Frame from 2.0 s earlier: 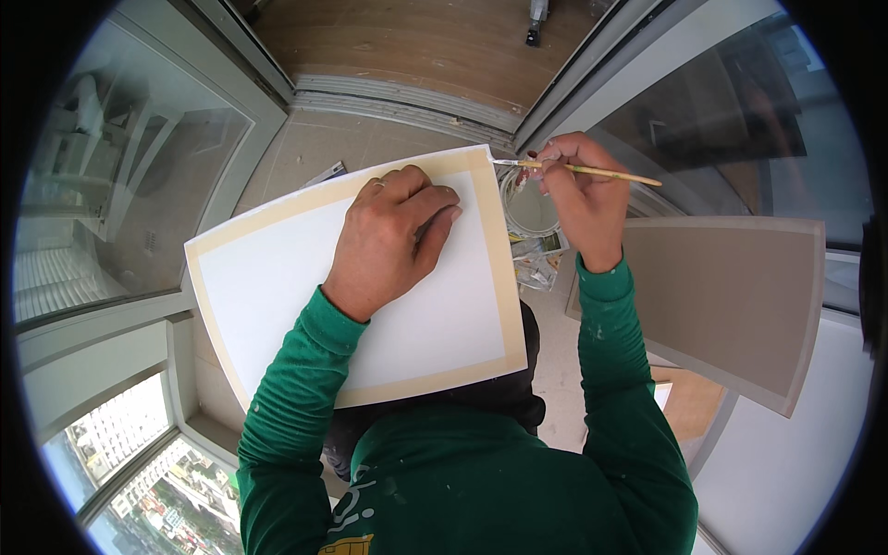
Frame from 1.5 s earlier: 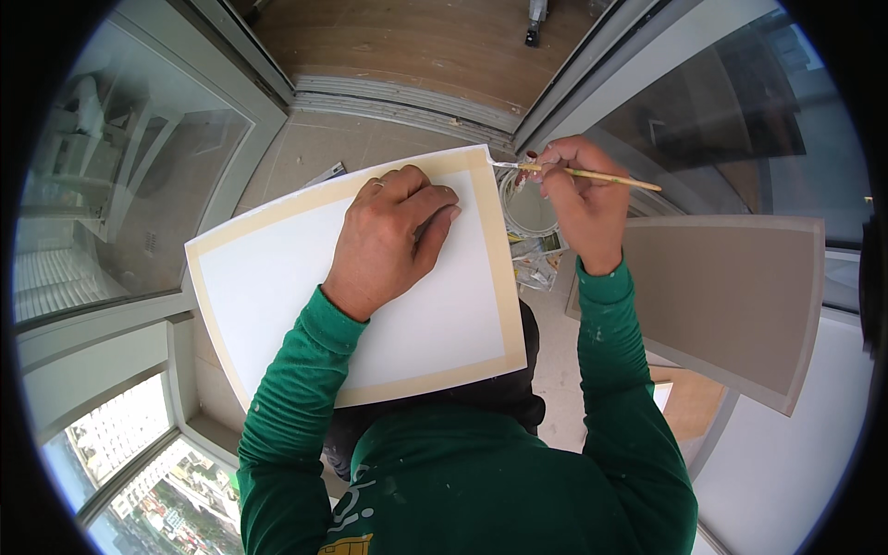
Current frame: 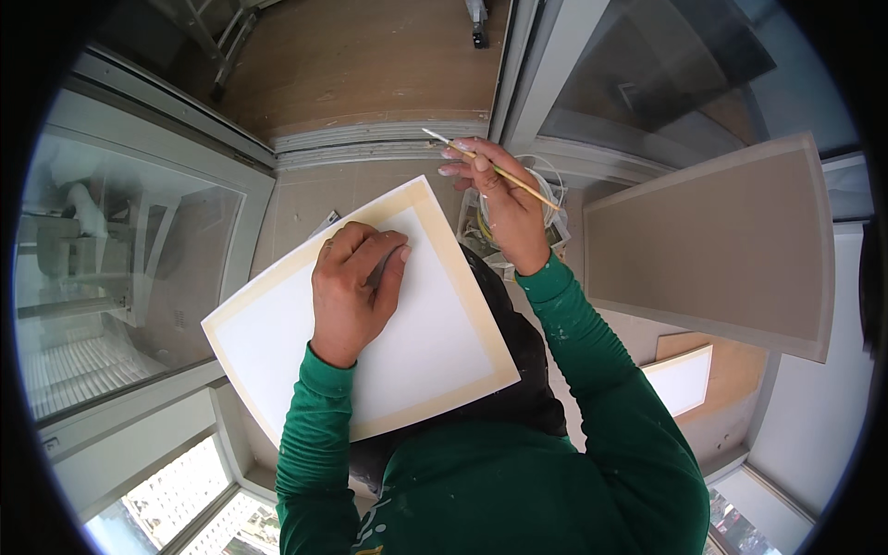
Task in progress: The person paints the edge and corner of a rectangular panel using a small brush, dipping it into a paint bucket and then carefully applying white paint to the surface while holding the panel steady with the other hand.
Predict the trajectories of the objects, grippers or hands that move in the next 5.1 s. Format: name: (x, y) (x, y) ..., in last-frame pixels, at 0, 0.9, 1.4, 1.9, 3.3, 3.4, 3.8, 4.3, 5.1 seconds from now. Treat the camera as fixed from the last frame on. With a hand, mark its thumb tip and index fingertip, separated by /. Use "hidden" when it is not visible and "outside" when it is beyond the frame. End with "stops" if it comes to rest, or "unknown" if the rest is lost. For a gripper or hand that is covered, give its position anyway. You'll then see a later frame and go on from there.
white panel with masking tape border: (366, 316) (383, 322) (375, 323) (354, 336) (338, 326) (341, 319) (360, 303) stops
small wooden-handled paintbrush: (493, 166) (474, 214) (486, 222) (457, 154) (572, 216) (563, 210) (538, 206) (513, 200) (511, 200)
left hand: (398, 256)/(398, 244) (388, 252)/(387, 244) (391, 256)/(391, 246) (412, 238)/(408, 229) (415, 228)/(413, 222) (407, 230)/(404, 223) (390, 234)/(390, 227) stops
right hand: (474, 156)/(454, 142) (459, 204)/(441, 189) (474, 221)/(458, 190) (439, 162)/(435, 133) (558, 214)/(555, 209) (553, 211)/(550, 208) (530, 209)/(528, 204) (507, 210)/(515, 211) (507, 209)/(514, 215)

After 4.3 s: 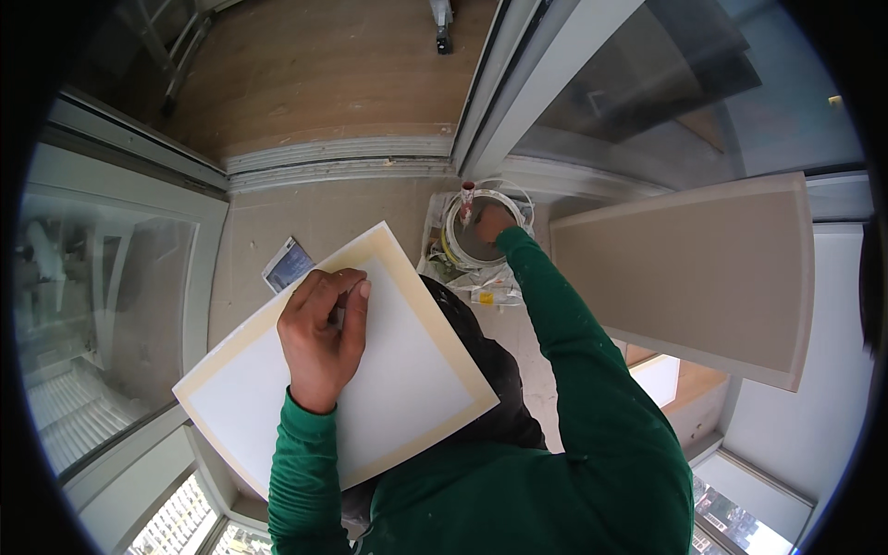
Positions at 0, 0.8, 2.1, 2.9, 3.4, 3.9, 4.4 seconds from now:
white panel with masking tape border: (337, 372) (332, 372) (332, 387) (326, 401) stops
small wooden-handled paintbrush: (479, 216) (476, 217) (552, 254) (528, 255) (521, 243) stops
right hand: (473, 227)/(481, 228) (472, 226)/(480, 232) (542, 255)/(537, 244) (495, 257)/(486, 247) (485, 247)/(478, 240) stops

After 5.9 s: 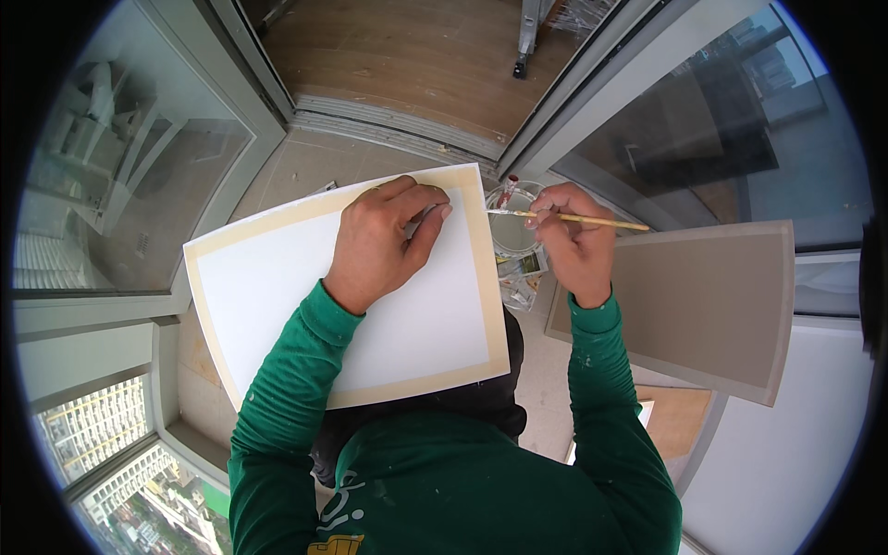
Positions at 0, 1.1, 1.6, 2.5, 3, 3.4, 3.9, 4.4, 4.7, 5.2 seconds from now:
white panel with masking tape border: (355, 291) (355, 291) (354, 291) (355, 290) (355, 290) (355, 290) (355, 289) (365, 281) (367, 279) (379, 273)
small wooden-handled paintbrush: (568, 216) (564, 200) (559, 180) (562, 212) (564, 213) (563, 229) (564, 212) (541, 212) (506, 219) (509, 221)
right hand: (541, 213)/(535, 208) (537, 197)/(531, 194) (532, 173)/(527, 168) (533, 206)/(531, 202) (539, 208)/(535, 204) (535, 224)/(535, 219) (539, 207)/(535, 204) (527, 217)/(528, 211) (504, 223)/(505, 229) (495, 227)/(500, 228)

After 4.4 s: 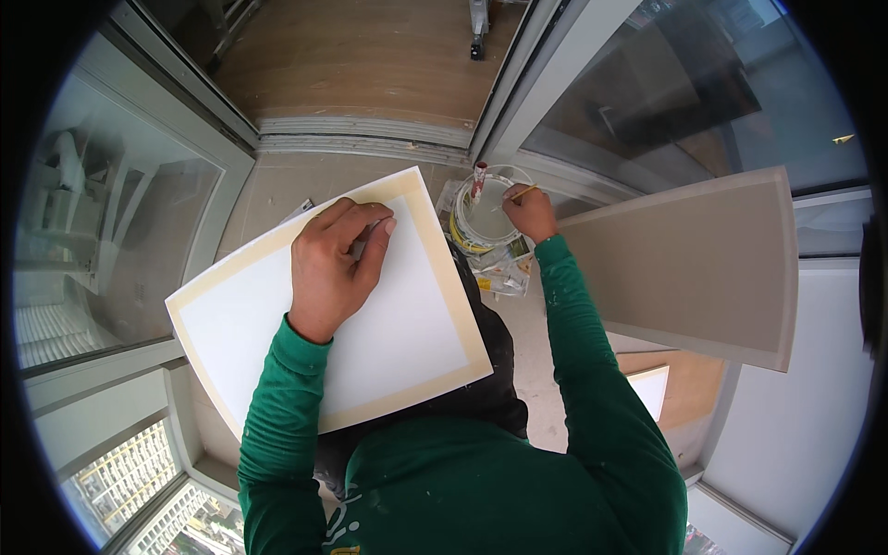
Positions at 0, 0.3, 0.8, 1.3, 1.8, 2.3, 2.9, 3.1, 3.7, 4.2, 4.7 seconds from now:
small wooden-handled paintbrush: (519, 194) (488, 206) (491, 208) (493, 210) (553, 221) (547, 224) (555, 216) (548, 224) (530, 225) (543, 226) (533, 219)
right hand: (506, 202)/(506, 196) (486, 210)/(489, 216) (479, 216)/(484, 216) (490, 213)/(492, 210) (549, 218)/(543, 215) (543, 218)/(538, 221) (554, 216)/(546, 209) (532, 229)/(527, 216) (492, 240)/(491, 224) (511, 230)/(510, 221) (499, 224)/(495, 216)

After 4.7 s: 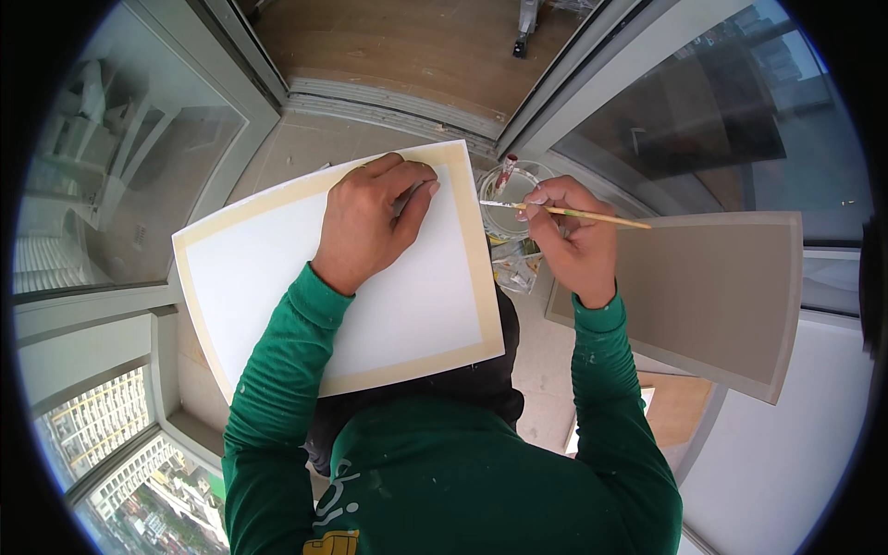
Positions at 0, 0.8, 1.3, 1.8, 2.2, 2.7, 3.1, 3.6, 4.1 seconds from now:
small wooden-handled paintbrush: (565, 211) (563, 209) (564, 207) (567, 214) (565, 228) (565, 228) (566, 217) (561, 179) (562, 194)
right hand: (531, 211)/(529, 202) (530, 208)/(529, 200) (531, 208)/(530, 202) (534, 216)/(533, 206) (532, 230)/(530, 226) (531, 229)/(531, 224) (530, 222)/(531, 215) (526, 180)/(525, 172) (524, 194)/(524, 187)

